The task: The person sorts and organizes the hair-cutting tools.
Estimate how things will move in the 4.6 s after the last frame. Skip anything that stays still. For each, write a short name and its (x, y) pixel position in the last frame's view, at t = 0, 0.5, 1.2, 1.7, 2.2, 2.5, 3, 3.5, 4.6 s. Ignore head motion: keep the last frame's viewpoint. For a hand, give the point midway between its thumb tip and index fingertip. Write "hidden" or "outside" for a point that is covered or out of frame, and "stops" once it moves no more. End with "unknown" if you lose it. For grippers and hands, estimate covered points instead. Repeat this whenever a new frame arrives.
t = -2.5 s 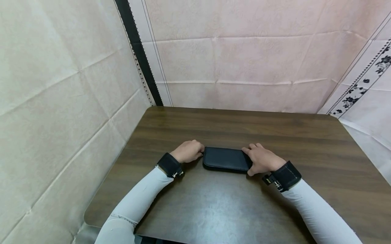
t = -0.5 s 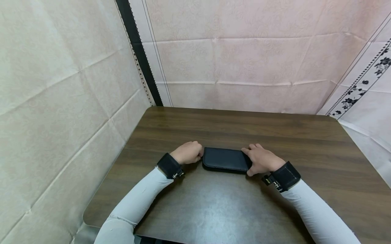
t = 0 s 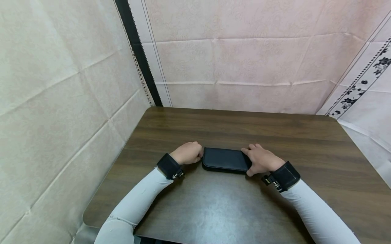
left hand: (196, 158) (196, 159) (196, 159) (196, 160) (196, 160) (196, 161) (196, 162) (196, 163) (199, 167)

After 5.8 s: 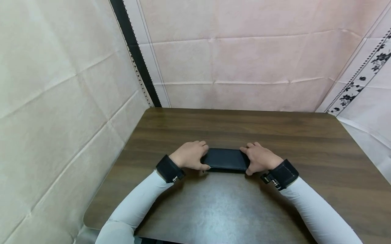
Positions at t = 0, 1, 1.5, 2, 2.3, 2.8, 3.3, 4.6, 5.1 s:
black zippered case: (227, 160) (229, 157) (231, 158) (231, 158) (231, 158) (231, 156) (232, 148) (232, 144) (232, 144)
left hand: (206, 163) (218, 164) (220, 171) (220, 170) (220, 170) (222, 168) (227, 163) (230, 161) (230, 161)
right hand: (242, 160) (243, 150) (247, 145) (244, 163) (240, 172) (238, 174) (239, 174) (245, 167) (247, 168)

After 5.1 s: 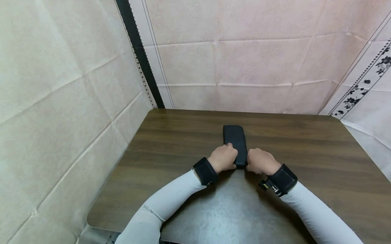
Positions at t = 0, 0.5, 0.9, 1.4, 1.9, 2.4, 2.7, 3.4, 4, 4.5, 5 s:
black zippered case: (235, 146) (235, 146) (235, 146) (236, 146) (236, 146) (236, 146) (236, 146) (243, 151) (247, 152) stops
left hand: (233, 162) (233, 162) (233, 163) (233, 163) (233, 163) (233, 163) (231, 162) (225, 152) (230, 161) stops
right hand: (250, 169) (250, 168) (252, 168) (253, 165) (253, 165) (253, 164) (251, 165) (237, 173) (233, 176) (235, 174) (236, 174)

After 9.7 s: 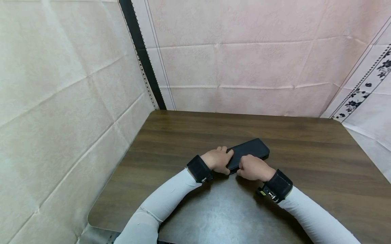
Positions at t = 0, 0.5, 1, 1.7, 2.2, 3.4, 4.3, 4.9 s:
right hand: (240, 174) (232, 178) (229, 179) (231, 178) (232, 178) stops

